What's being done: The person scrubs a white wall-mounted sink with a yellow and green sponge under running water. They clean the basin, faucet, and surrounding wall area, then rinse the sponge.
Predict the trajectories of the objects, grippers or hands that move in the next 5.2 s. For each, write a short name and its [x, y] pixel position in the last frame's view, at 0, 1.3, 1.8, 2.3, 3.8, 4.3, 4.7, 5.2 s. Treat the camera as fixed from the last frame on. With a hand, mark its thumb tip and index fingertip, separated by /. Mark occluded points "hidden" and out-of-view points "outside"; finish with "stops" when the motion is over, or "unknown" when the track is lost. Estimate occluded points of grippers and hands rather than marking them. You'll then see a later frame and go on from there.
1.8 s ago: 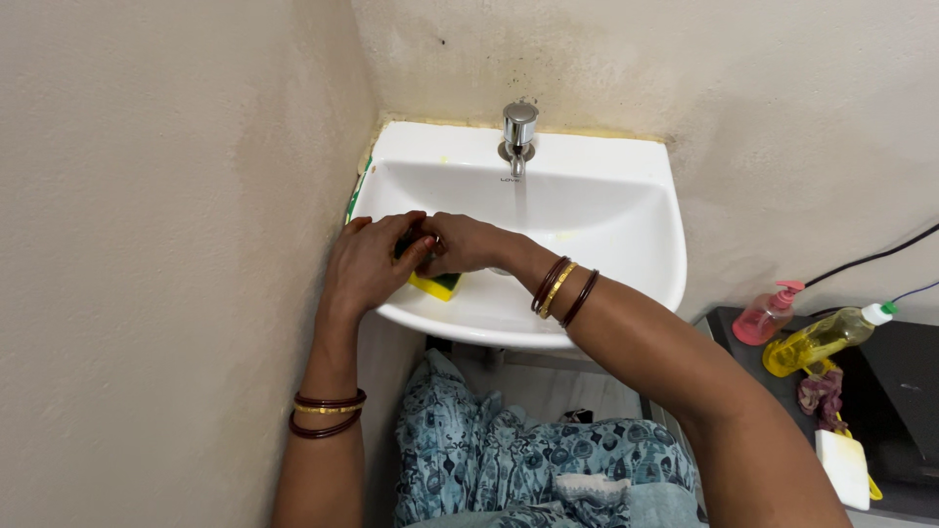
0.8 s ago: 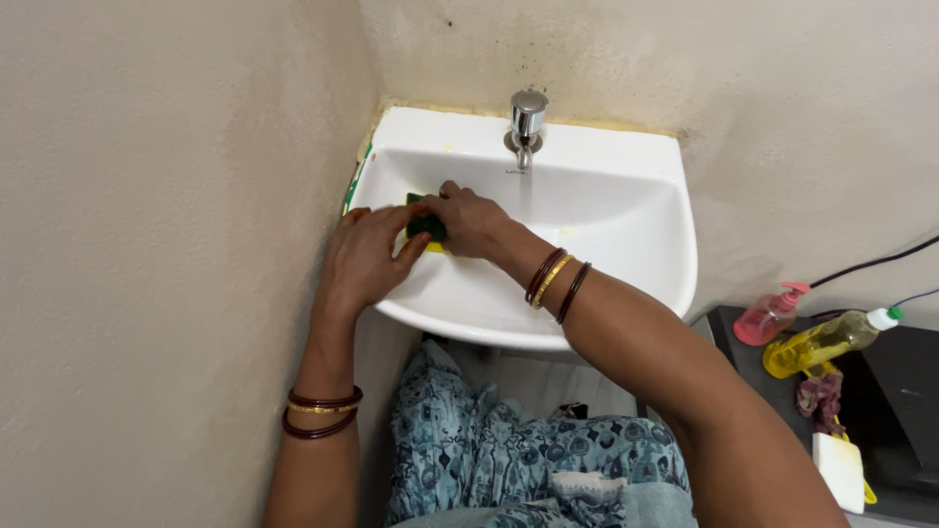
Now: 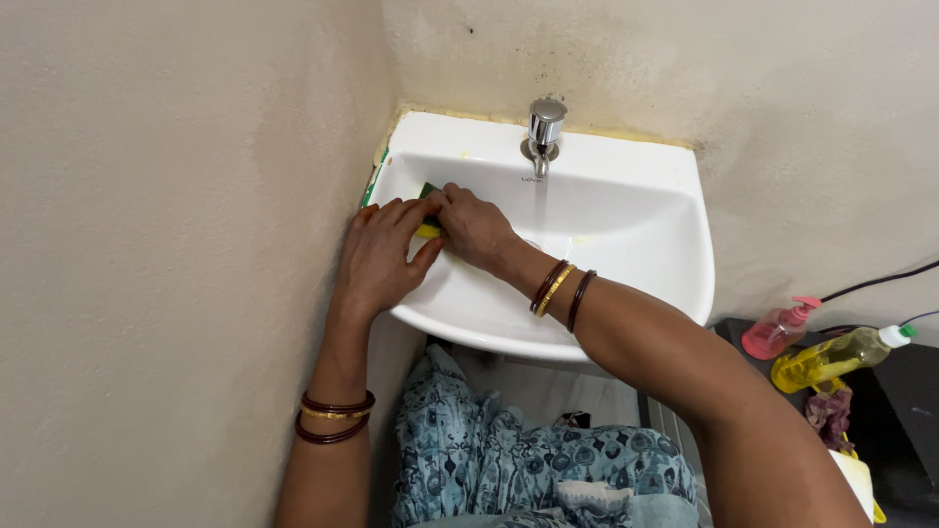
yellow and green sponge: [437, 214] [464, 131] [454, 124] [443, 118] [478, 150] [483, 174] [475, 196] [444, 174]
right hand: [439, 231]/[431, 203] [482, 154]/[455, 119] [477, 163]/[455, 117] [465, 164]/[442, 116] [471, 178]/[463, 138] [484, 206]/[464, 156] [465, 224]/[451, 192] [448, 196]/[425, 167]

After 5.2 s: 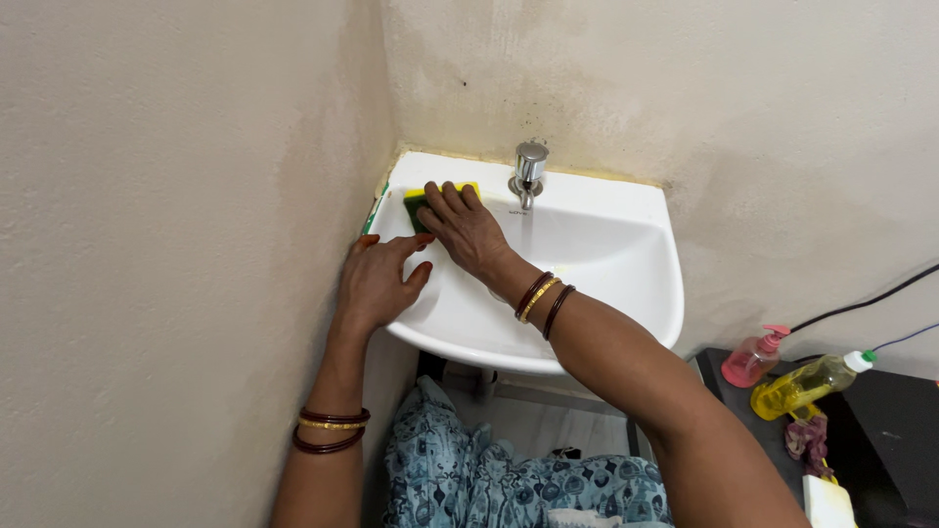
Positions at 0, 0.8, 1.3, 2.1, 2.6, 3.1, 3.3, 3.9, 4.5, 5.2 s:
yellow and green sponge: [442, 208] [470, 193] [486, 211] [562, 224] [573, 179] [567, 193] [573, 191] [618, 188] [601, 187] [624, 211]
right hand: [445, 229]/[424, 202] [469, 229]/[444, 195] [494, 247]/[457, 214] [563, 250]/[540, 230] [580, 201]/[561, 171] [563, 218]/[552, 188] [565, 206]/[562, 188] [607, 207]/[615, 188] [600, 213]/[604, 184] [633, 232]/[632, 208]

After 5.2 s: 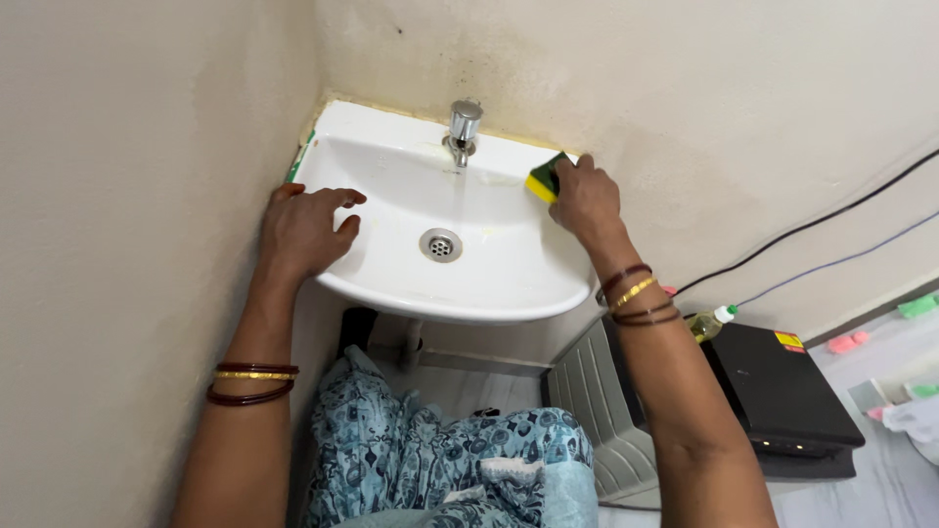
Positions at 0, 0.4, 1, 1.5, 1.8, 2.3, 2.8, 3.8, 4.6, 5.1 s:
yellow and green sponge: [555, 180] [543, 242] [495, 278] [500, 278] [500, 278] [500, 278] [500, 278] [507, 296] [466, 299] [479, 288]
left hand: [356, 218]/[361, 200] [353, 221]/[360, 203] [354, 217]/[361, 197] [357, 220]/[364, 200] [359, 218]/[365, 198] [356, 217]/[363, 198] [353, 219]/[360, 199] [353, 220]/[360, 201] [430, 262]/[429, 241] [446, 256]/[442, 243]
right hand: [562, 197]/[562, 175] [546, 246]/[547, 244] [494, 291]/[483, 273] [592, 260]/[590, 263] [582, 239]/[594, 214] [574, 218]/[557, 212] [504, 264]/[478, 237] [490, 289]/[488, 290] [465, 291]/[457, 286] [480, 296]/[474, 280]

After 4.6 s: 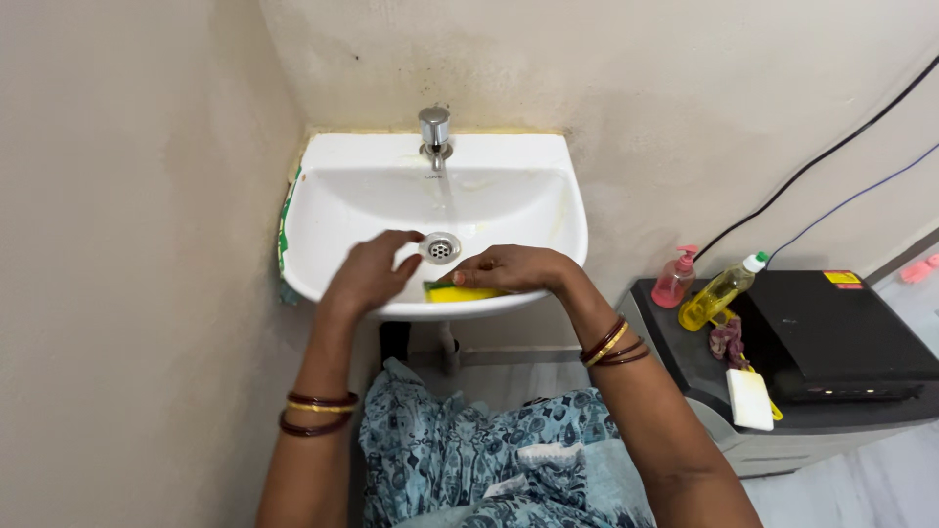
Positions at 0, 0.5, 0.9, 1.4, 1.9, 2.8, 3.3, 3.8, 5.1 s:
yellow and green sponge: [465, 289] [476, 276] [451, 286] [463, 281] [468, 282] [388, 283] [497, 283] [376, 277] [348, 218]
left hand: [419, 259]/[419, 239] [430, 250]/[429, 239] [446, 271]/[430, 275] [450, 275]/[437, 275] [452, 282]/[443, 288] [385, 272]/[374, 271] [519, 293]/[497, 277] [379, 275]/[370, 270] [347, 225]/[351, 220]
right hand: [454, 281]/[453, 277] [471, 284]/[468, 270] [479, 288]/[454, 275] [473, 272]/[457, 268] [474, 273]/[466, 273] [475, 266]/[469, 251] [512, 227]/[506, 221] [505, 236]/[502, 228] [491, 250]/[491, 235]

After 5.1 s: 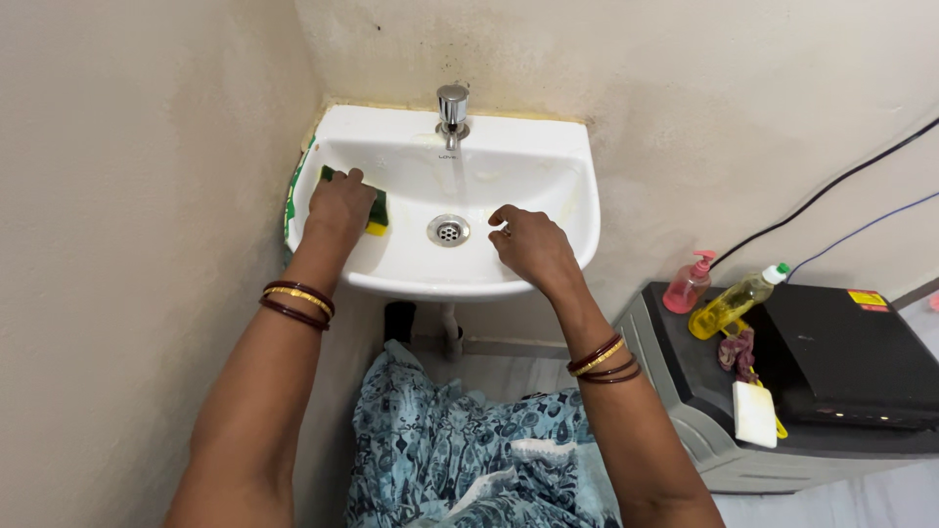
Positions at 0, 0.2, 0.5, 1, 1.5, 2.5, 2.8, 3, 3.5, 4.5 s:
yellow and green sponge: [358, 202] [383, 208] [449, 242] [413, 216] [469, 237] [437, 260] [440, 266] [434, 266] [409, 261] [403, 242]
left hand: [356, 208]/[360, 203] [380, 214]/[389, 205] [432, 259]/[466, 238] [412, 232]/[417, 215] [440, 254]/[483, 237] [446, 260]/[455, 249] [445, 260]/[444, 255] [434, 267]/[438, 258] [398, 264]/[411, 250] [397, 249]/[397, 235]
right hand: [494, 237]/[495, 223] [492, 236]/[494, 223] [491, 237]/[492, 223] [493, 233]/[492, 222] [488, 233]/[487, 220] [490, 228]/[491, 217] [490, 229]/[491, 219] [490, 230]/[491, 219] [489, 230]/[489, 220] [361, 289]/[387, 267]

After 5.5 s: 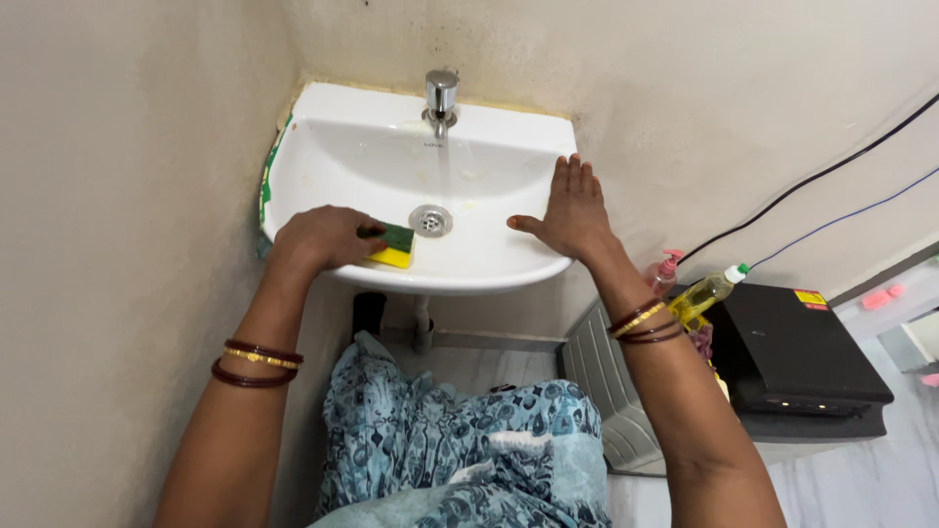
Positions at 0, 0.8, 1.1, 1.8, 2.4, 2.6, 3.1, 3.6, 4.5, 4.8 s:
yellow and green sponge: [383, 243] [381, 247] [381, 248] [397, 258] [476, 218] [446, 258] [470, 249] [486, 244] [462, 232] [467, 218]
right hand: [514, 220]/[570, 160] [482, 175]/[530, 118] [473, 171]/[471, 131] [405, 250]/[393, 216] [487, 218]/[489, 206] [445, 275]/[458, 245] [462, 266]/[459, 235] [472, 264]/[489, 228] [453, 214]/[439, 206] [466, 199]/[454, 185]

